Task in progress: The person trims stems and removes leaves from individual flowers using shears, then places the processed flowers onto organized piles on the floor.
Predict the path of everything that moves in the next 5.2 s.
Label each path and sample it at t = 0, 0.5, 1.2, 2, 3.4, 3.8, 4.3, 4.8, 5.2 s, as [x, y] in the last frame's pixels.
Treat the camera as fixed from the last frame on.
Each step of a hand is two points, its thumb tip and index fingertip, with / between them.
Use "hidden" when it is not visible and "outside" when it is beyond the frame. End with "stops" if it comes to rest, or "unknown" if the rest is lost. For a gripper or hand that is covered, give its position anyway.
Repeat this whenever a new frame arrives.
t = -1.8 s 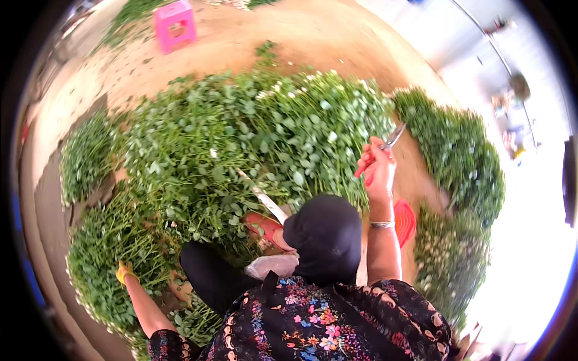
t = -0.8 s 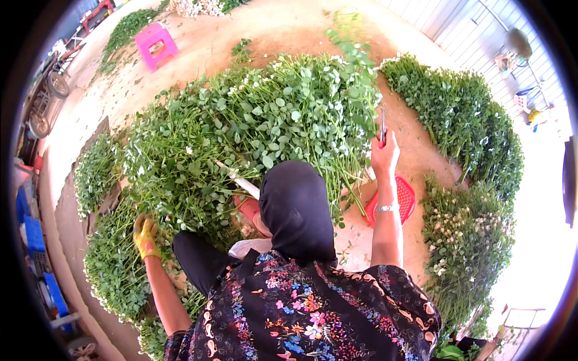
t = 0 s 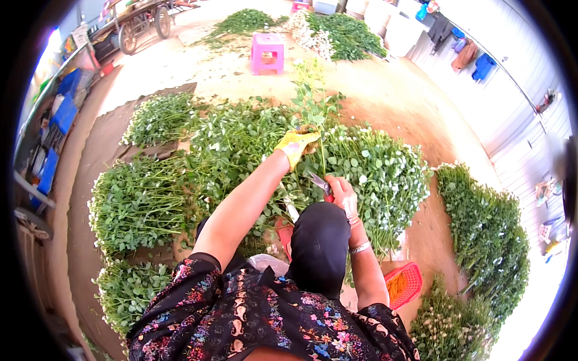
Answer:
red-handled shears: [325, 188] [316, 157] [301, 159] [329, 136] [348, 133] [357, 135] [357, 130] [363, 133] [368, 131]
leafy flower stem with white buds: [318, 126] [271, 123] [279, 131] [286, 139] [292, 153] [293, 153] [299, 155] [302, 156] [302, 149]
left hand: [318, 134]/[318, 131] [265, 119]/[270, 112] [276, 133]/[281, 126] [280, 147]/[280, 137] [288, 159]/[288, 151] [291, 163]/[291, 154] [296, 165]/[296, 158] [298, 166]/[298, 158] [298, 158]/[298, 147]
right hand: [331, 193]/[328, 178] [313, 166]/[316, 151] [306, 164]/[310, 161] [323, 141]/[328, 139] [354, 140]/[359, 137] [363, 140]/[370, 140] [364, 138]/[369, 137] [370, 141]/[372, 140] [372, 137]/[374, 138]

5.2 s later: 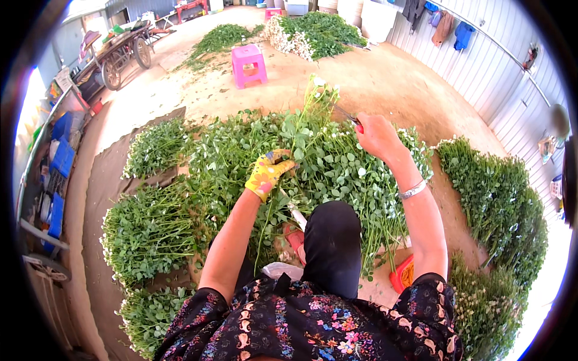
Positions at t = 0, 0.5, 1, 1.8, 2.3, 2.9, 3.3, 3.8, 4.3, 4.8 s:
red-handled shears: [355, 122] [338, 132] [343, 131] [349, 119] [352, 118] [353, 124] [354, 117] [357, 125] [355, 120] [351, 124]
leafy flower stem with white buds: [294, 153] [292, 150] [287, 149] [282, 150] [283, 153] [284, 156] [285, 157] [287, 160] [287, 160] [281, 161]
left hand: [291, 163]/[289, 152] [291, 160]/[290, 151] [285, 159]/[282, 149] [279, 160]/[278, 152] [278, 164]/[278, 156] [280, 167]/[280, 159] [282, 169]/[282, 161] [282, 171]/[283, 163] [283, 171]/[284, 162] [272, 172]/[276, 165]
right hand: [360, 128]/[362, 128] [333, 141]/[336, 146] [340, 138]/[347, 141] [361, 123]/[361, 118] [364, 124]/[365, 118] [365, 127]/[366, 122] [369, 121]/[367, 115] [369, 128]/[370, 124] [368, 122]/[365, 117] [365, 124]/[367, 124]

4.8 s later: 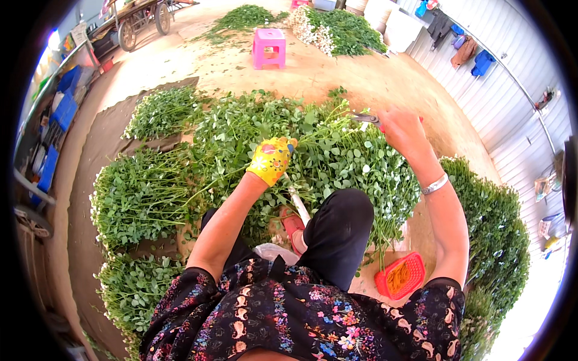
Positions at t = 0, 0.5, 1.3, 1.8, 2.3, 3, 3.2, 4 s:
red-handled shears: [373, 120] [364, 116] [332, 107] [323, 99] [301, 87] [213, 171] [213, 203] [236, 147]
leafy flower stem with white buds: [297, 142] [289, 138] [277, 125] [269, 120] [200, 99] [158, 171] [147, 218] [148, 296]
left hand: [287, 151]/[292, 145] [284, 147]/[285, 140] [274, 133]/[273, 124] [264, 126]/[264, 118] [196, 98]/[197, 94] [155, 184]/[158, 184] [177, 201]/[181, 199] [149, 287]/[153, 285]
right hand: [386, 122]/[388, 122] [373, 123]/[375, 119] [338, 114]/[342, 116] [327, 104]/[333, 109] [295, 100]/[295, 101] [214, 184]/[218, 184] [213, 208]/[213, 205] [238, 160]/[232, 156]

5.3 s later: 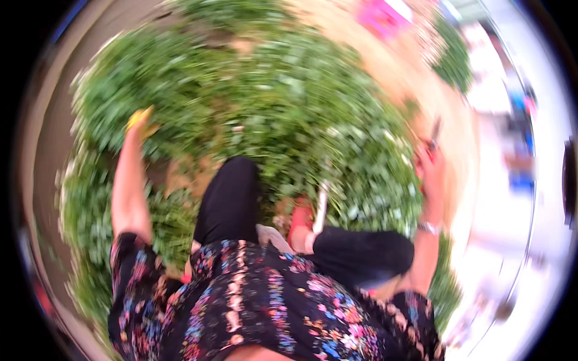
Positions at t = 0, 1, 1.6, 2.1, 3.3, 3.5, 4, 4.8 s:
red-handled shears: [433, 144] [381, 223] [410, 262] [429, 253] [379, 169] [380, 162] [385, 159] [370, 163]
leafy flower stem with open white bloom: hidden hidden [406, 251] [433, 222] [360, 125] [364, 121] [370, 128] [363, 118]
left hand: [168, 116]/[162, 103] [184, 124]/[182, 115] [239, 135]/[236, 123] [376, 179]/[371, 168] [380, 129]/[377, 117] [377, 127]/[373, 117] [374, 129]/[371, 118] [369, 118]/[366, 105]
right hand: [420, 161]/[421, 153] [378, 227]/[382, 227] [401, 264]/[409, 258] [411, 245]/[430, 239] [376, 177]/[383, 165] [378, 172]/[384, 160] [380, 162]/[381, 162] [368, 167]/[371, 166]

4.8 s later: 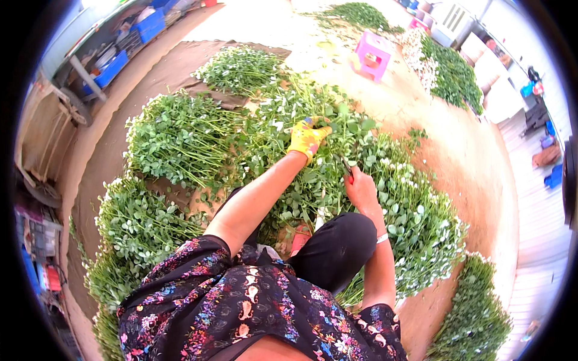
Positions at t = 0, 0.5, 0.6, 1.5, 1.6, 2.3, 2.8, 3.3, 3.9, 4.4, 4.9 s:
red-handled shears: [349, 171] [365, 138] [366, 127] [392, 143] [388, 141] [395, 155] [372, 150] [390, 148] [378, 142] [386, 140] [389, 134]
leafy flower stem with open white bloom: [325, 131] [329, 126] [334, 127] [353, 133] [352, 132] [353, 144] [343, 141] [344, 144] [345, 147] [345, 152] [340, 146]
left hand: [329, 129]/[326, 120] [335, 128]/[333, 121] [339, 129]/[336, 122] [350, 142]/[352, 134] [348, 142]/[351, 136] [358, 151]/[364, 140] [355, 149]/[353, 138] [355, 154]/[357, 145] [354, 157]/[356, 148] [348, 157]/[355, 150] [347, 154]/[351, 146]
right hand: [347, 176]/[352, 175] [360, 146]/[366, 138] [361, 134]/[368, 126] [386, 150]/[392, 135] [384, 150]/[390, 135] [385, 160]/[391, 144] [373, 160]/[378, 146] [382, 155]/[387, 143] [373, 149]/[381, 148] [379, 146]/[385, 145] [381, 145]/[381, 146]

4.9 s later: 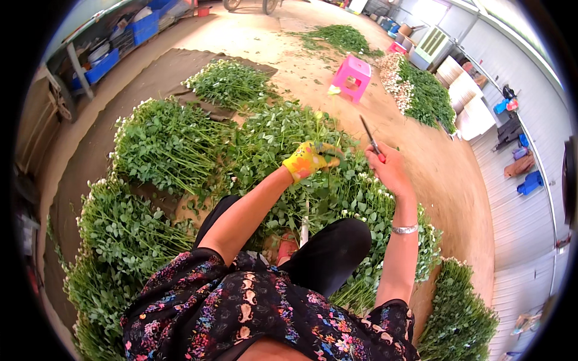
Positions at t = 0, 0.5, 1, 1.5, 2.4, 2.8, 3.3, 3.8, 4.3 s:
red-handled shears: [375, 147] [339, 141] [342, 144] [335, 144] [326, 144] [337, 142] [274, 146] [265, 175] [294, 161]
leafy flower stem with open white bloom: [331, 158] [322, 137] [319, 137] [309, 137] [309, 139] [255, 103] [178, 109] [199, 151] [164, 137]
left hand: [337, 164]/[339, 158] [330, 140]/[325, 134] [325, 140]/[321, 132] [315, 138]/[313, 133] [315, 140]/[311, 136] [263, 93]/[259, 90] [166, 98]/[167, 99] [246, 167]/[246, 162] [205, 149]/[205, 146]
right hand: [368, 156]/[368, 158] [346, 152]/[351, 142] [349, 154]/[354, 146] [337, 151]/[343, 145] [328, 152]/[335, 152] [332, 148]/[334, 148] [274, 163]/[273, 158] [262, 184]/[263, 183] [287, 168]/[289, 168]

